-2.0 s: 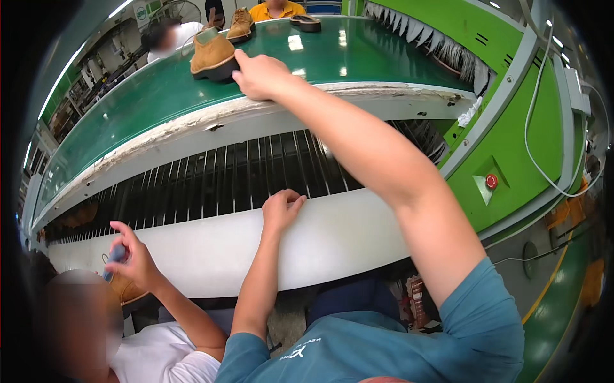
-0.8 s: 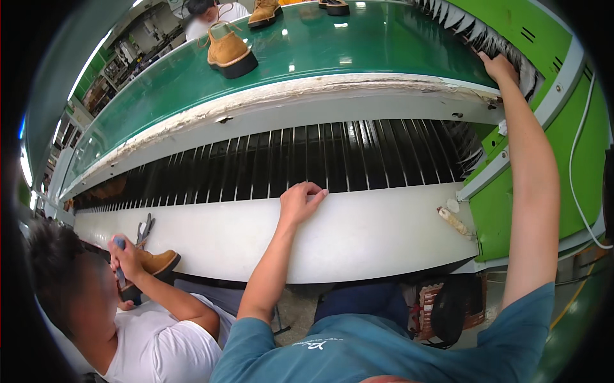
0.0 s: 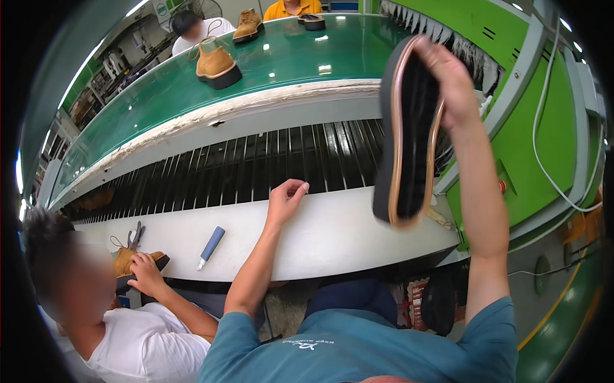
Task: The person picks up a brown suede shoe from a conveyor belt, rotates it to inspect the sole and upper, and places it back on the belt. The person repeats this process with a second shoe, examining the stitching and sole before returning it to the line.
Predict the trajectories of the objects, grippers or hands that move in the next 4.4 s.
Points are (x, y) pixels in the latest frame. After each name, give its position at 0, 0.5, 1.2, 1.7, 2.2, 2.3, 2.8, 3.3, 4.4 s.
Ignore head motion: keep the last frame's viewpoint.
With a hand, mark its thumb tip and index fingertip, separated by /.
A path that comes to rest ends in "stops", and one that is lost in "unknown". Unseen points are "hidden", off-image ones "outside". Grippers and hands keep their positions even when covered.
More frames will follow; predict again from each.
brown suede shoe with black sole: (248, 26) (248, 26) (248, 26) (248, 26) (248, 26) (248, 26) (278, 33) (275, 47) (323, 71)
black rubber sole with tan rim: (409, 134) (371, 174) (369, 248) (343, 224) (340, 227) (340, 228) (339, 225) (342, 230) (342, 230)
left hand: (308, 185)/(306, 185) (353, 149)/(343, 136) (380, 262)/(363, 246) (342, 179)/(341, 168) (348, 181)/(347, 181) (349, 179)/(348, 183) (354, 185)/(351, 189) (342, 171)/(334, 160) (346, 105)/(336, 56)
right hand: (422, 48)/(409, 42) (374, 142)/(388, 125) (379, 263)/(387, 244) (387, 166)/(395, 147) (294, 20)/outside (290, 22)/(317, 0) (279, 44)/(292, 10) (310, 70)/(308, 27) (341, 109)/(351, 64)

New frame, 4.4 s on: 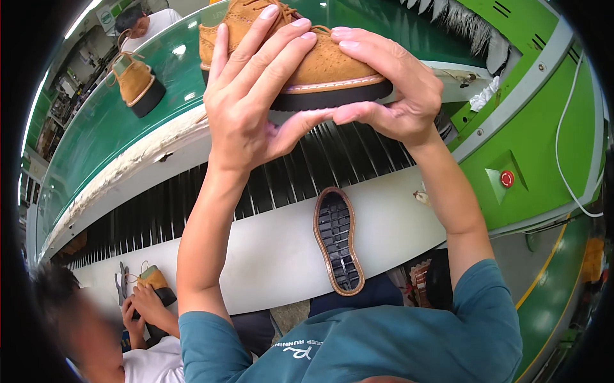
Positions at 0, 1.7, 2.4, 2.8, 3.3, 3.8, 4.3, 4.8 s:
brown suede shoe with black sole: (302, 62) (382, 152) (418, 220) (428, 222) (425, 220) (447, 234) (432, 232) (402, 231)
left hand: (337, 106)/(317, 34) (348, 217)/(119, 26) (390, 274)/(381, 266) (397, 286)/(400, 286) (396, 290)/(398, 282) (427, 310)/(439, 293) (421, 253)/(392, 175) (395, 217)/(387, 177)
right hand: (331, 115)/(345, 46) (461, 184)/(498, 128) (449, 223)/(472, 145) (456, 233)/(459, 166) (460, 220)/(466, 136) (503, 195)/(478, 150) (447, 215)/(452, 167) (464, 188)/(423, 172)

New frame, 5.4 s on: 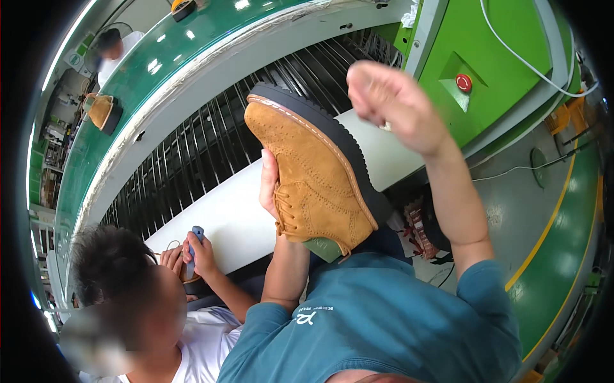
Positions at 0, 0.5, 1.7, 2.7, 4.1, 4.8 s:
brown suede shoe with black sole: (315, 172) (324, 167) (115, 90) hidden (108, 108) (108, 108)
black rubber sole with tan rim: hidden hidden (312, 179) (294, 123) (315, 155) (315, 165)
left hand: (253, 155)/(284, 127) (268, 160)/(292, 123) (307, 130)/(297, 125) (296, 118)/(263, 100) (296, 127)/(282, 115) (295, 131)/(282, 118)
right hand: (356, 71)/(367, 111) (360, 118)/(376, 137) (101, 81)/(109, 61) (323, 114)/(310, 102) (385, 53)/(389, 44) (336, 93)/(330, 96)

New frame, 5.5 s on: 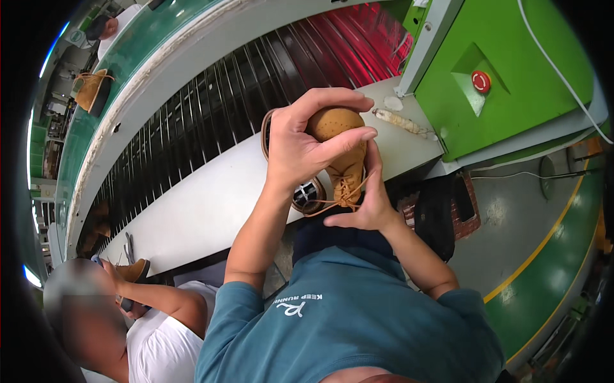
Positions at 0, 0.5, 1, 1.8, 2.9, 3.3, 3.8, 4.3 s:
black rubber sole with tan rim: (301, 184) (301, 184) (294, 162) (289, 132) (265, 128) (263, 116) (272, 103) (268, 107)
brown suede shoe upper on green last: (343, 155) (351, 165) (354, 160) (361, 161) (300, 182) (305, 173) (296, 172) (292, 175)
left hand: (370, 131)/(359, 101) (377, 166)/(373, 128) (280, 110)/(279, 110) (280, 97)/(268, 67) (257, 132)/(255, 102) (261, 120)/(258, 92) (292, 142)/(261, 88) (289, 147)/(257, 93)
right hand: (328, 212)/(368, 134) (328, 204)/(359, 150) (333, 196)/(368, 141) (340, 207)/(375, 155) (309, 236)/(332, 169) (309, 231)/(331, 168) (308, 219)/(329, 160) (304, 223)/(326, 163)

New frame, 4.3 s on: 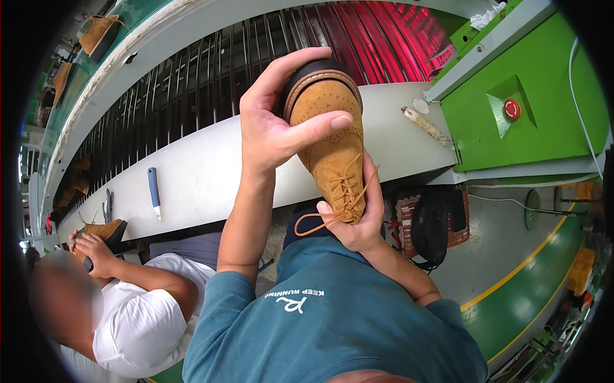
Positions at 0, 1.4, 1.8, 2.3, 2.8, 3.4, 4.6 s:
black rubber sole with tan rim: (318, 74) (316, 115) (308, 90) (312, 80) stops
brown suede shoe upper on green last: (332, 149) (395, 182) (346, 158) (331, 159) stops
left hand: (348, 118)/(324, 54) (292, 59)/(299, 41) (300, 80)/(304, 47) (339, 119)/(315, 56) (337, 108)/(312, 54) (343, 104)/(315, 54) (331, 109)/(318, 61)
right hand: (324, 204)/(360, 146) (392, 198)/(350, 191) (347, 229)/(365, 157) (330, 217)/(361, 155) stops

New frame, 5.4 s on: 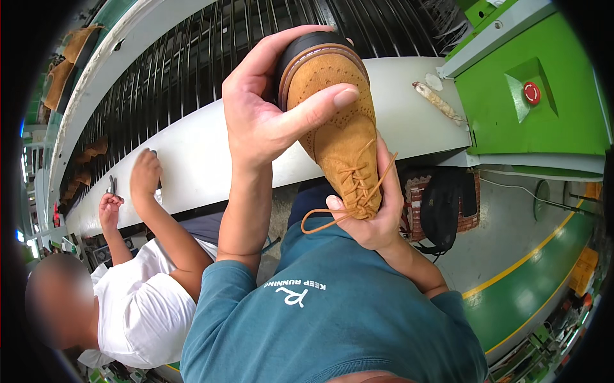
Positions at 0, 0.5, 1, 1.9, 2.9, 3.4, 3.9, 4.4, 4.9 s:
black rubber sole with tan rim: (315, 47) (316, 52) (316, 56) (327, 37) (379, 61) (359, 54) (329, 67) (340, 109) (331, 120)
brown suede shoe upper on green last: (339, 135) (337, 140) (336, 145) (359, 128) (421, 100) (406, 93) (383, 93) (358, 145) (350, 152)
left hand: (351, 93)/(324, 31) (346, 99)/(319, 36) (346, 112)/(321, 39) (371, 89)/(347, 30) (375, 100)/(365, 61) (353, 83)/(350, 62) (307, 67)/(353, 64) (314, 162)/(303, 126) (331, 166)/(307, 110)
right hand: (336, 199)/(372, 130) (334, 206)/(370, 134) (332, 208)/(373, 137) (352, 194)/(387, 127) (431, 158)/(422, 109) (405, 151)/(409, 116) (394, 163)/(399, 118) (394, 165)/(360, 126) (393, 164)/(353, 135)

